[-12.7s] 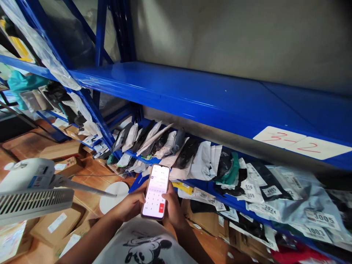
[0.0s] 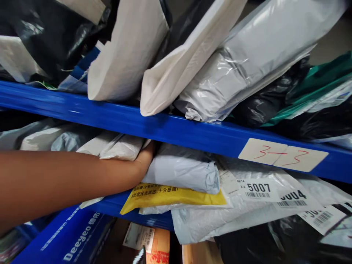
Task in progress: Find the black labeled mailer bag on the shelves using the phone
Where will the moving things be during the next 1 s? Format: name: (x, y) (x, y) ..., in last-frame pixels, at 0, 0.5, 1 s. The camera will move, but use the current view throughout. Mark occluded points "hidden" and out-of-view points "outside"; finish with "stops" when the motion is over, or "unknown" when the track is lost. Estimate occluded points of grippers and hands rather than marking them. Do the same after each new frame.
light blue-grey mailer bag: (180, 171) (170, 172) (167, 175)

